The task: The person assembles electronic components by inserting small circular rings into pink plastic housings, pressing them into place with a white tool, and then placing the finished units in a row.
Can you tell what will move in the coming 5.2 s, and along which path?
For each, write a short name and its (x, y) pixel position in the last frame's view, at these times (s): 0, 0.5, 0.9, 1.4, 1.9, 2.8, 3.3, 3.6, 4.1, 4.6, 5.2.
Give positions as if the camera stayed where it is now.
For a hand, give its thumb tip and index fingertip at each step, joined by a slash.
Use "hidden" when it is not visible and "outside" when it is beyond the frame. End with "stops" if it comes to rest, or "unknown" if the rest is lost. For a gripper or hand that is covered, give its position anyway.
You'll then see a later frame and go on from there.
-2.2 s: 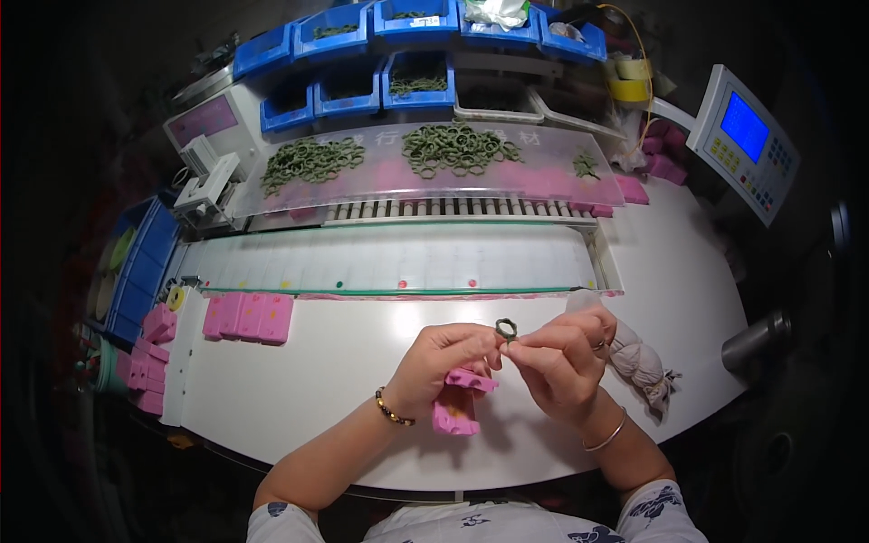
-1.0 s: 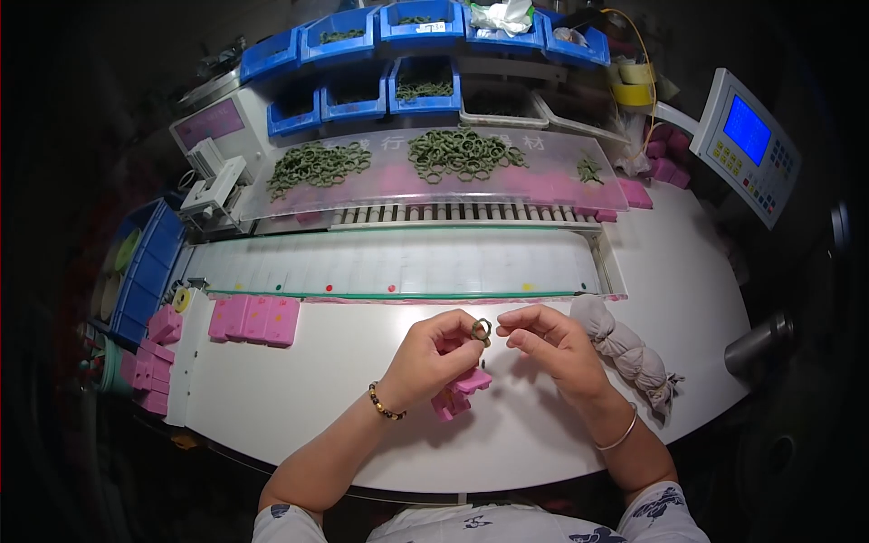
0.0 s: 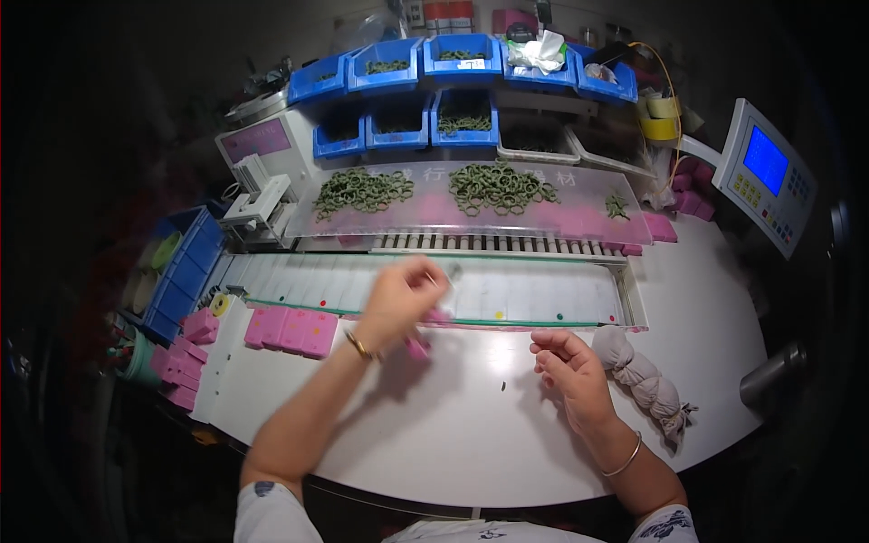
pink rubber mold: (424, 334) (362, 234) (481, 381) (476, 367) (485, 380) (498, 386) (490, 388) (483, 389) (460, 383) (446, 339) (505, 358)
tied white cloth powder bag: (641, 383) (641, 383) (641, 383) (641, 383) (633, 377) (596, 389) (572, 399) (571, 395) (563, 402) (590, 392) (630, 386)
left hand: (446, 286)/(443, 286) (362, 192)/(364, 194) (479, 328)/(484, 356) (469, 312)/(484, 338) (480, 319)/(489, 352) (478, 338)/(497, 347) (472, 340)/(490, 346) (457, 339)/(478, 343) (412, 336)/(445, 336) (409, 304)/(440, 315) (506, 365)/(509, 344)
right hand: (540, 355)/(534, 337) (511, 376)/(502, 366) (492, 410)/(482, 392) (499, 415)/(486, 397) (607, 391)/(607, 332) (579, 395)/(561, 358) (561, 411)/(540, 377) (568, 408)/(540, 371) (560, 413)/(525, 380) (573, 401)/(545, 372) (521, 376)/(522, 346)

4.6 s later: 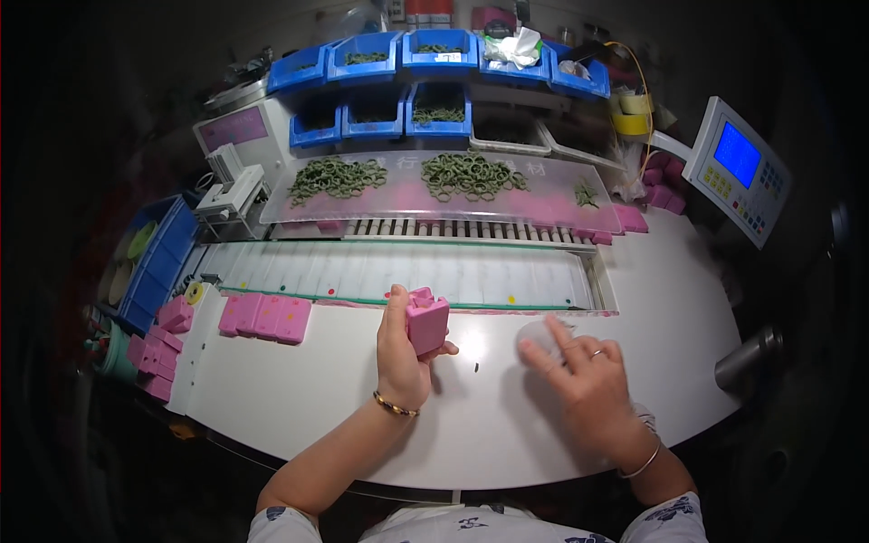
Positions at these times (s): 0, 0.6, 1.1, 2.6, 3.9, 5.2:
pink rubber mold: (426, 323) (492, 337) (507, 329) (248, 241) stops
pink rubber mold: (293, 320) (293, 320) (293, 320) (428, 354) (488, 351) (487, 388)
green wax ring: hidden hidden hidden hidden (485, 343) (513, 324)
tied white cloth powder bag: (570, 369) (610, 363) stops
left hand: (391, 284)/(421, 297) (486, 343)/(489, 324) (486, 364)/(470, 339) (444, 382)/(427, 317) (481, 306)/(498, 329) (500, 331)/(500, 321)
right hand: (553, 382)/(524, 352) (501, 354)/(502, 326) (510, 343)/(521, 323) (471, 381)/(468, 343) (489, 369)/(494, 304) (536, 316)/(524, 315)

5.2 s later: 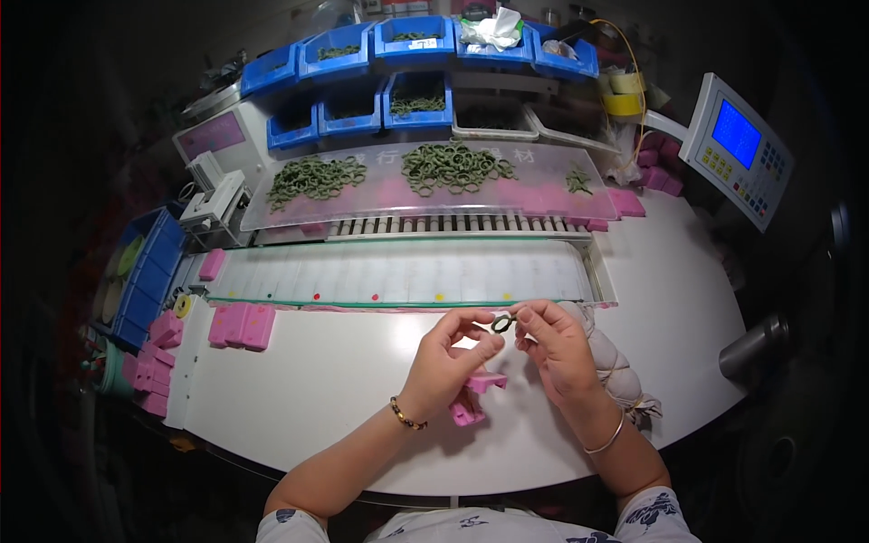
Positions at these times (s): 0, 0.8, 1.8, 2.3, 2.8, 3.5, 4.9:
pink rubber mold: (474, 396) (477, 388) (475, 375) (465, 391) (467, 387) (472, 345) (451, 371)
green wax ring: (502, 323) (483, 347) (482, 344) (504, 261) hidden hidden hidden
tied white cloth powder bag: (608, 364) (608, 364) (608, 364) (608, 364) (608, 364) (608, 364) (573, 340)
left hand: (489, 331)/(489, 320) (487, 356)/(485, 345) (476, 348)/(485, 331) (478, 345)/(479, 331) (479, 338)/(482, 334) (448, 303)/(479, 313) (434, 311)/(482, 338)
right hand: (525, 314)/(514, 313) (504, 349)/(507, 344) (498, 343)/(494, 346) (519, 262)/(527, 262) (507, 150)/(513, 152) (496, 373)/(476, 349) (575, 355)/(580, 298)

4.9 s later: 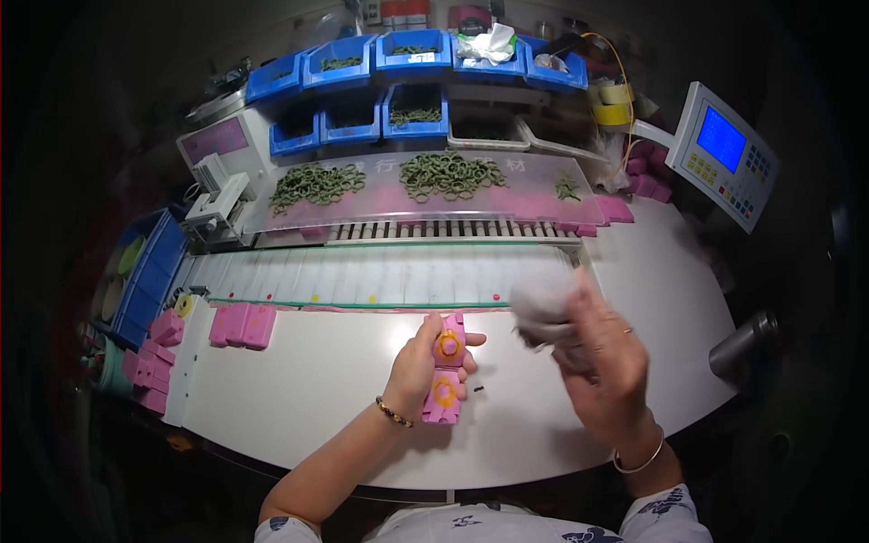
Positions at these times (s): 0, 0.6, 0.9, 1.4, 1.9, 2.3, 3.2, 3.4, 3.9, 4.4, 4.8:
pink rubber mold: (447, 368) (433, 366) (441, 376) (407, 353) (364, 316) (420, 336) (429, 341) (403, 294) (312, 261) stops
pink rubber mold: (259, 326) (259, 326) (259, 326) (259, 326) (259, 326) (259, 326) (259, 326) (259, 326) (259, 326) (289, 345) (464, 354)
tied white cloth powder bag: (559, 330) (533, 332) (505, 376) (501, 382) (539, 368) (575, 364) stops
left hand: (430, 311)/(476, 337) (423, 314)/(466, 331) (428, 318)/(471, 316) (384, 331)/(410, 287) (337, 293)/(372, 290) (418, 309)/(435, 307) (480, 367)/(461, 338) (423, 312)/(406, 292) (349, 277)/(323, 261) (306, 357)/(287, 323) (476, 385)/(471, 303)
right hand: (564, 349)/(567, 292) (553, 360)/(537, 322) (519, 402)/(475, 373) (515, 413)/(476, 386) (538, 388)/(510, 355) (517, 362)/(508, 316) (475, 344)/(488, 328) (474, 350)/(476, 324) (479, 350)/(480, 327) (465, 366)/(461, 340) (455, 391)/(460, 330)

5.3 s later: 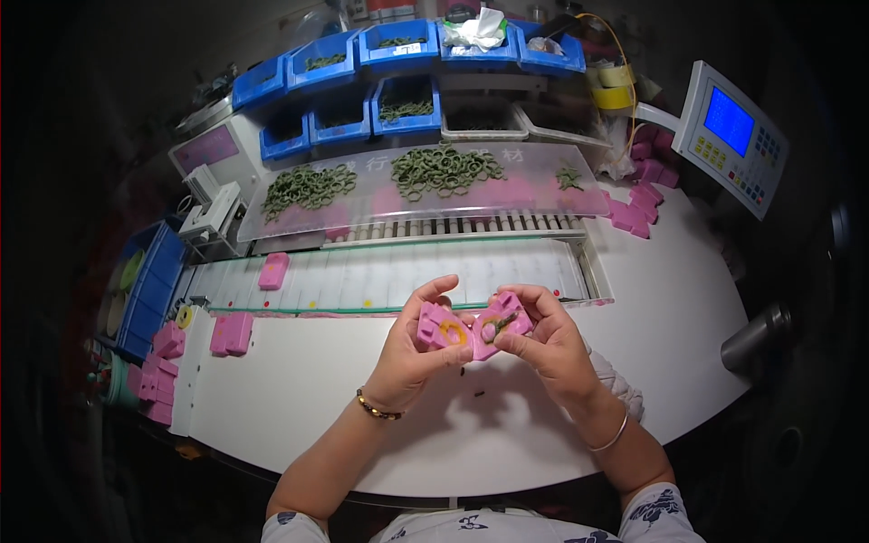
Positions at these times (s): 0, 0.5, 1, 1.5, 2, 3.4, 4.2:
pink rubber mold: (472, 330) (465, 356) (431, 375) (436, 376) (417, 356) (434, 394) (444, 384)
green wax ring: (492, 330) (483, 341) (445, 364) (442, 372) (471, 344) (460, 347) (479, 345)
left hand: (470, 349)/(452, 281) (452, 321)/(485, 322) (430, 315)/(453, 337) (423, 324)/(430, 317) (397, 301)/(434, 320) (465, 359)/(468, 359) (471, 363)/(469, 353)
right hand: (495, 339)/(499, 291) (494, 338)/(477, 311) (456, 378)/(453, 320) (456, 384)/(455, 372) (482, 348)/(486, 337) (482, 364)/(485, 353) (486, 350)/(488, 339)

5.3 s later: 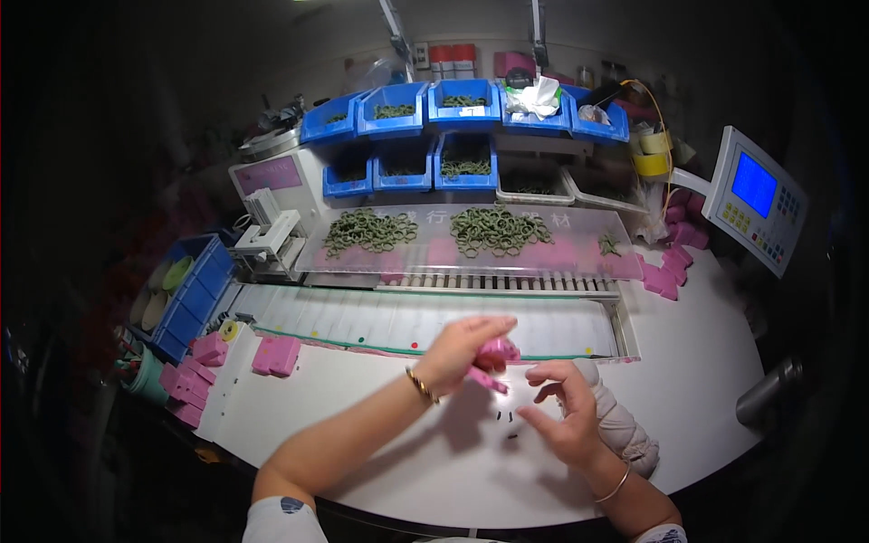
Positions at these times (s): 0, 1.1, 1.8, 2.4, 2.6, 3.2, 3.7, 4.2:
pink rubber mold: (492, 364) (470, 409) (491, 432) (480, 413) (477, 406) (458, 410) (443, 378) (492, 401)
tied white cloth powder bag: (616, 421) (597, 400) (547, 428) (550, 410) (537, 414) (534, 441) (572, 425) (607, 412)
left hand: (508, 318)/(515, 326) (455, 352)/(504, 381) (481, 374)/(514, 387) (459, 361)/(503, 367) (448, 351)/(490, 339) (438, 379)/(463, 350) (400, 358)/(437, 347) (481, 378)/(490, 379)
right hand: (517, 411)/(531, 376) (582, 417)/(587, 359) (542, 446)/(512, 417) (552, 434)/(526, 398) (539, 441)/(514, 407) (542, 468)/(505, 436) (563, 446)/(538, 413) (544, 419)/(548, 373)

